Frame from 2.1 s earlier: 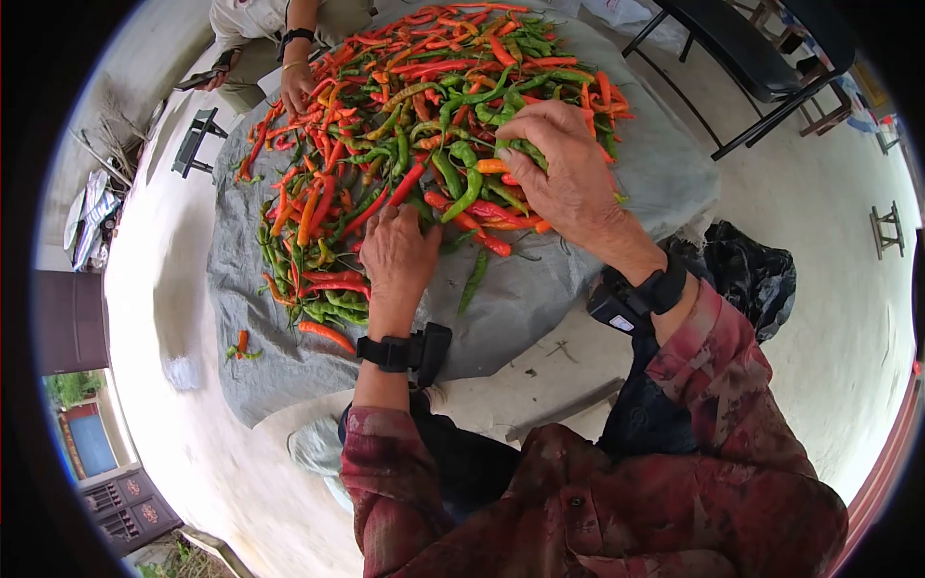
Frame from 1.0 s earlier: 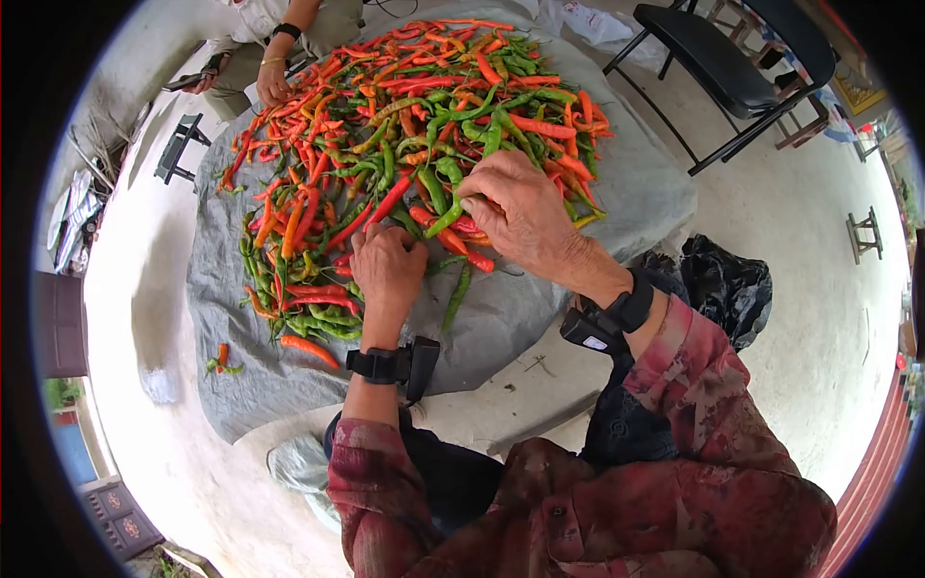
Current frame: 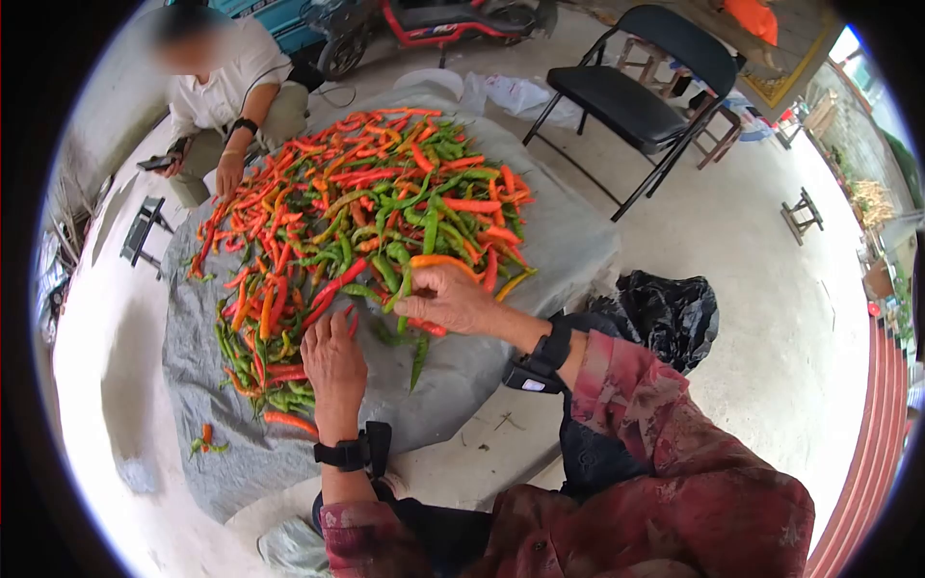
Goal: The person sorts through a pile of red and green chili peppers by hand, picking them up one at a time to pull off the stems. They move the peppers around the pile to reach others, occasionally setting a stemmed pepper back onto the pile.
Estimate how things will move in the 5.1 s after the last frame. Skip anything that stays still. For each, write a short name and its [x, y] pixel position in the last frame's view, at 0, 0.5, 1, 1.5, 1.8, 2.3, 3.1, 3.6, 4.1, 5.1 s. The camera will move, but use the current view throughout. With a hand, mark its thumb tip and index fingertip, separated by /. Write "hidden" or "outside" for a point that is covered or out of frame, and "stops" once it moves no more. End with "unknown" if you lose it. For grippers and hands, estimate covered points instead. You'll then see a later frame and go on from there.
long slender green chili pepper: [403, 286] [467, 308] [445, 341] [357, 336] [388, 314] [344, 251] hidden hidden hidden hidden
curved dark green chili pepper: hidden hidden hidden hidden hidden hidden [325, 289] [318, 322] [338, 335] [360, 337]
left hand: [348, 336]/[343, 318] [350, 324]/[345, 308] [425, 385]/[429, 368] [351, 399]/[378, 382] [373, 358]/[373, 348] [318, 274]/[314, 262] [346, 279]/[348, 273] [308, 323]/[306, 299] [316, 318]/[322, 315] [336, 322]/[335, 310]
right hand: [392, 310]/[412, 305] [459, 323]/[456, 313] [461, 345]/[451, 339] [455, 408]/[451, 396] [420, 388]/[417, 381] [354, 287]/[343, 299] [418, 243]/[412, 259] [351, 293]/[351, 319] [356, 337]/[375, 348] [366, 353]/[367, 329]

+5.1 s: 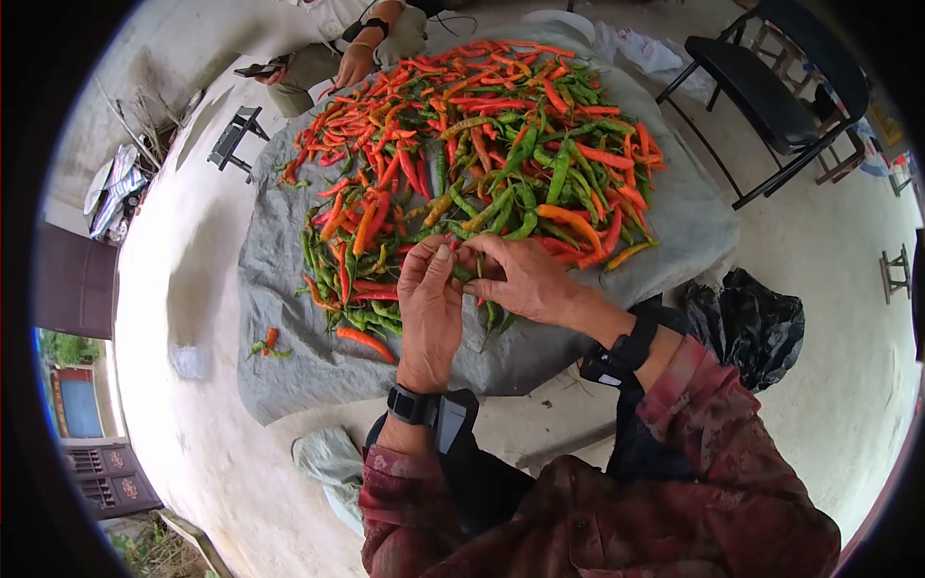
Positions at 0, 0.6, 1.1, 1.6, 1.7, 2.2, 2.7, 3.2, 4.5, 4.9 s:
long yellow-green chili pepper: [467, 126] [467, 126] [480, 124] [470, 144] [498, 172] [526, 271] [508, 276] [520, 259] [509, 177] [509, 177]
long red chili pepper: hidden hidden hidden hidden [524, 270] [524, 270] [524, 270] [524, 270] [474, 222] [516, 201]
left hand: [439, 251]/[441, 238] [435, 167]/[434, 164] [487, 134]/[447, 118] [460, 138]/[440, 110] [473, 174]/[466, 144] [464, 238]/[468, 229] [485, 257]/[471, 247] [454, 248]/[451, 242] [450, 271]/[450, 250] [456, 271]/[459, 263]
right hand: [466, 289]/[471, 264] [500, 230]/[492, 235] [517, 218]/[511, 218] [516, 213]/[513, 214] [528, 202]/[522, 202] [531, 210]/[535, 210] [510, 295]/[521, 264] [526, 260]/[520, 249] [486, 249]/[488, 257] [499, 214]/[496, 234]

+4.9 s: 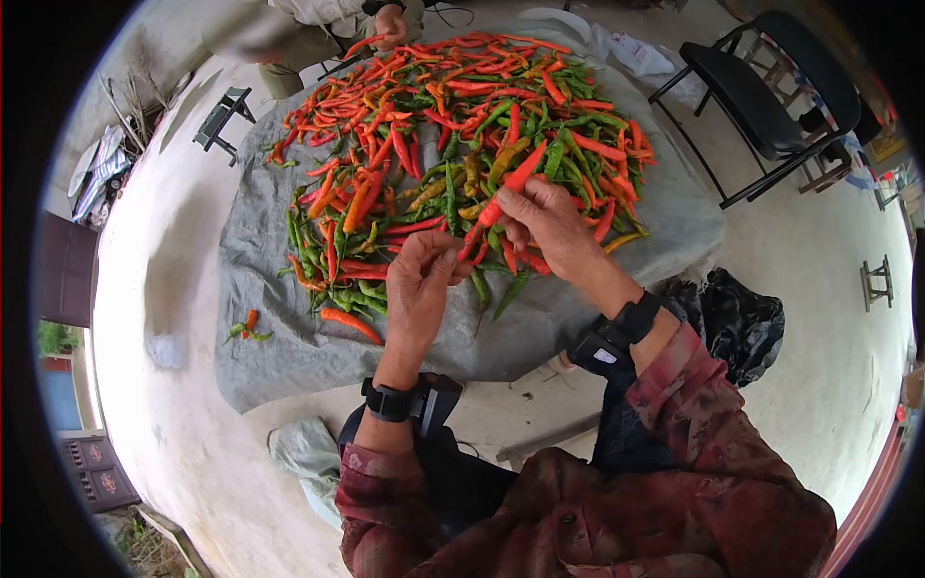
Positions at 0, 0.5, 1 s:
long red chili pepper: [513, 184] [585, 175] [585, 175]
small olive-yellow chili pepper: [429, 192] [444, 193] [393, 98]
left hand: [451, 249]/[454, 241] [482, 193]/[463, 185] [423, 138]/[398, 125]
right hand: [500, 192]/[494, 213] [528, 183]/[519, 194] [514, 212]/[512, 221]

